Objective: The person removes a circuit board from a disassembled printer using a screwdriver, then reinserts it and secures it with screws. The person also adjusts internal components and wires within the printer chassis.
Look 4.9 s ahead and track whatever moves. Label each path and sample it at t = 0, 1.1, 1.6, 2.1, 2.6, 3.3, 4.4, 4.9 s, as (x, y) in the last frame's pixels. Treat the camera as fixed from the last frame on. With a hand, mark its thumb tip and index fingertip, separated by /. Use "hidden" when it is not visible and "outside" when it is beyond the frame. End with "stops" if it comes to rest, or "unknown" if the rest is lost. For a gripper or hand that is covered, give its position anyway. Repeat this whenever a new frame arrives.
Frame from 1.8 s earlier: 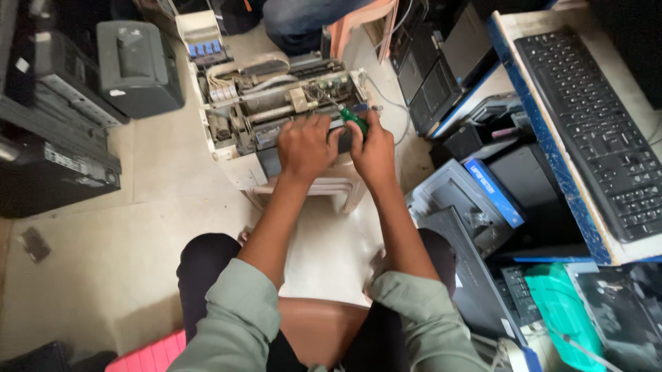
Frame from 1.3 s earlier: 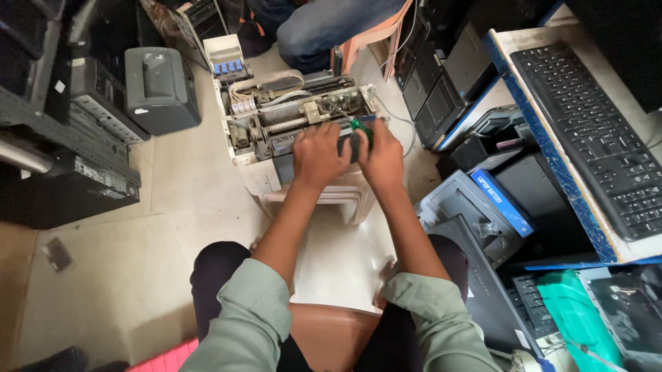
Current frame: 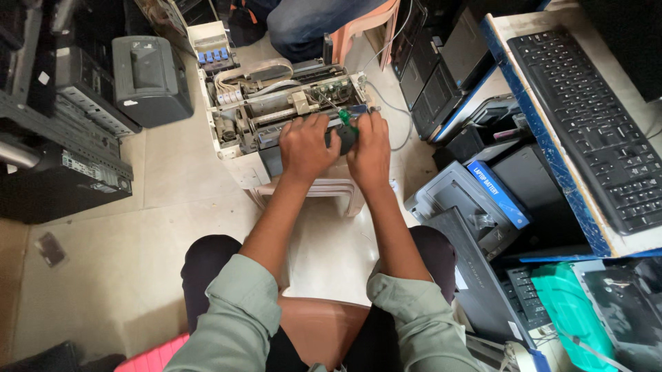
left hand: (334, 133)/(326, 126) (336, 133)/(327, 127) (337, 130)/(327, 126) (337, 130)/(328, 130) (336, 129)/(327, 128) (328, 105)/(338, 98) (336, 110)/(342, 108) (334, 107)/(341, 107)
right hand: (358, 137)/(357, 120) (359, 139)/(352, 120) (351, 124)/(360, 124) (352, 124)/(361, 122) (354, 126)/(362, 121) (352, 128)/(359, 125) (355, 129)/(367, 129) (352, 129)/(361, 129)

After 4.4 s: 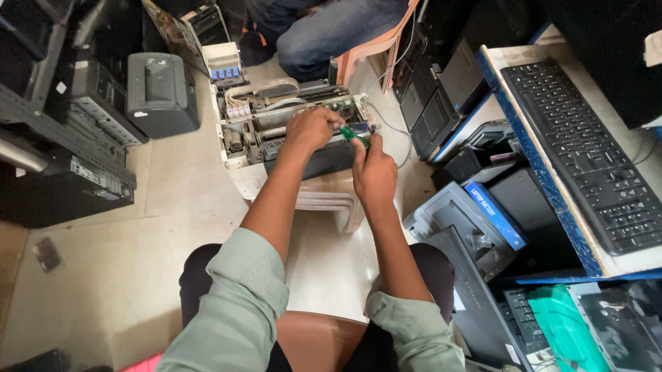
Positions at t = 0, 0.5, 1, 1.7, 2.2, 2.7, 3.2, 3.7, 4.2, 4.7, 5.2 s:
green-handled screwdriver: (349, 134) (349, 130) (347, 128) (347, 114) (341, 117) (338, 119) (337, 118) (336, 115) (336, 116) (341, 109) (341, 109)
left hand: (339, 122)/(344, 121) (337, 120)/(343, 120) (308, 111)/(298, 97) (311, 113)/(304, 102) (310, 114)/(307, 108) (315, 114)/(308, 107) (311, 113)/(309, 108) stops
right hand: (356, 141)/(367, 141) (353, 141)/(361, 141) (351, 138)/(357, 132) (354, 123)/(355, 95) (344, 122)/(339, 108) (338, 123)/(340, 115) (335, 122)/(350, 124) (336, 114)/(347, 108) (332, 120)/(357, 95) (342, 110)/(350, 108) (340, 108)/(348, 108)

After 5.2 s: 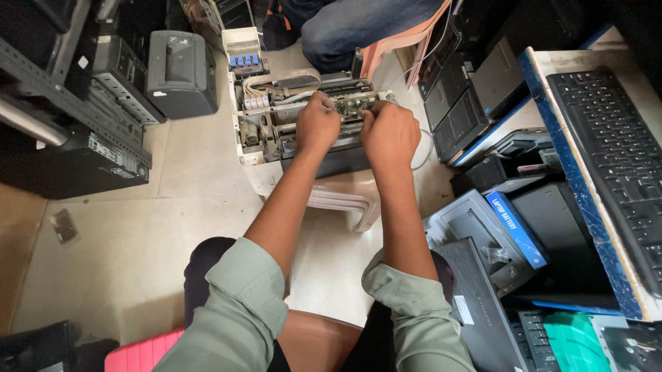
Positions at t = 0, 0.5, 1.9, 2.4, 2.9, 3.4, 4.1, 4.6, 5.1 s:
green-handled screwdriver: (365, 113) (363, 117) (358, 117) (374, 118) (452, 131) hidden hidden (415, 138) (413, 133)
disassembled printer: (306, 122) (306, 121) (310, 125) (309, 126) (312, 125) (329, 133) (329, 133) (314, 129) (311, 124)
left hand: (330, 111)/(329, 106) (330, 112)/(329, 105) (334, 112)/(333, 110) (342, 97)/(345, 100) (338, 96)/(337, 97) (613, 202)/(611, 187) (523, 145)/(526, 136) (389, 85)/(384, 85) (396, 60)/(388, 73)
right hand: (365, 113)/(373, 112) (363, 119)/(379, 127) (359, 116)/(382, 110) (371, 128)/(382, 107) (442, 130)/(458, 127) (440, 185)/(452, 181) (434, 172)/(441, 165) (415, 143)/(416, 136) (412, 136)/(413, 130)

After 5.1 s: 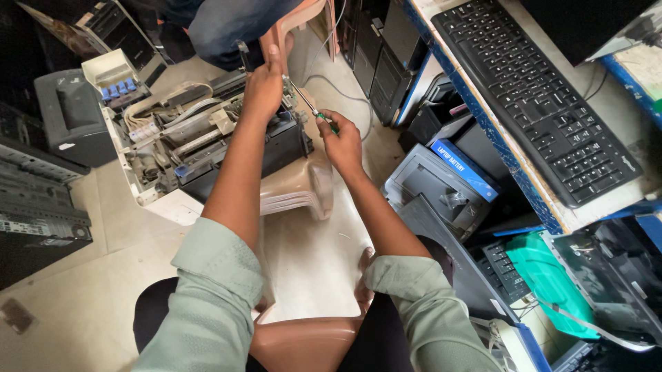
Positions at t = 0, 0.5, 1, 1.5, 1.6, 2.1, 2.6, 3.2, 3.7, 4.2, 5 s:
left hand: (272, 46)/(278, 60) (265, 44)/(275, 57) (258, 45)/(283, 69) (259, 44)/(284, 71) (263, 44)/(285, 73) (269, 43)/(282, 54) (261, 45)/(283, 76) (259, 46)/(283, 73) (259, 46)/(285, 74) (259, 45)/(278, 65) (260, 47)/(279, 47)

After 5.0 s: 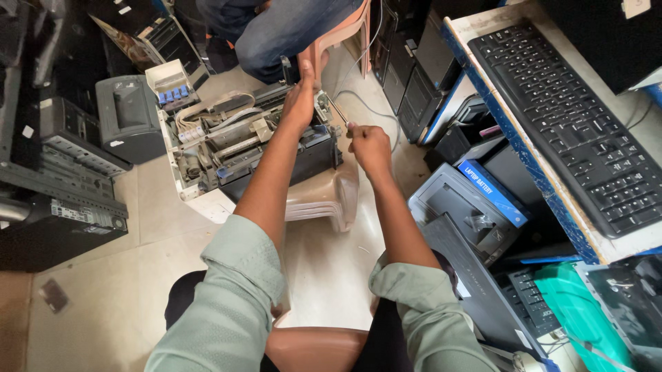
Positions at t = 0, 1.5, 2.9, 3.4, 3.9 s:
left hand: (304, 63)/(319, 63) (308, 61)/(318, 58) (307, 68)/(316, 82) (321, 94)/(327, 84) (322, 99)/(330, 92)
right hand: (351, 123)/(349, 135) (347, 129)/(359, 119) (353, 128)/(346, 128) (353, 124)/(363, 114) (353, 126)/(361, 114)

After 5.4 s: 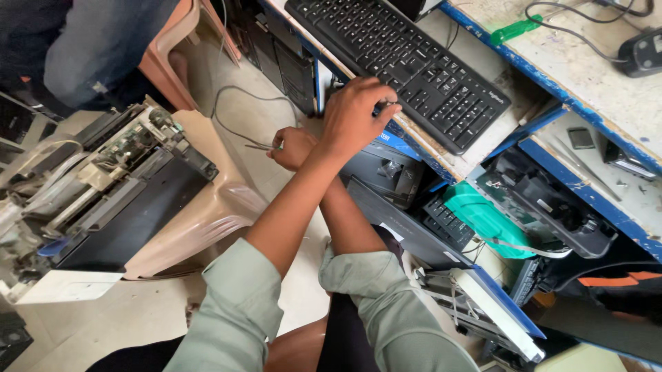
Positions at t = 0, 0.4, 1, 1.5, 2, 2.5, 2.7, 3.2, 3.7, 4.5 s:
green-handled screwdriver: (275, 148) (321, 122) (409, 74) (404, 82) stops
disassembled printer: (95, 205) (95, 205) (85, 209) (91, 217) (84, 217) (85, 211) (82, 208) (102, 204) stops
left hand: (395, 109)/(388, 100) (332, 108)/(324, 91) (158, 190)/(131, 193) (149, 223)/(116, 231) (146, 223)/(113, 228) (146, 223)/(116, 227) (137, 215)/(114, 219) (154, 158)/(152, 144) stops
right hand: (271, 156)/(279, 149) (304, 101)/(297, 93) (415, 97)/(419, 82) (242, 149)/(240, 148) (196, 163)/(198, 158) (193, 159)/(197, 157) (194, 158)/(197, 156) (193, 160)/(198, 159) (192, 164)/(195, 158) (193, 159)/(198, 154)

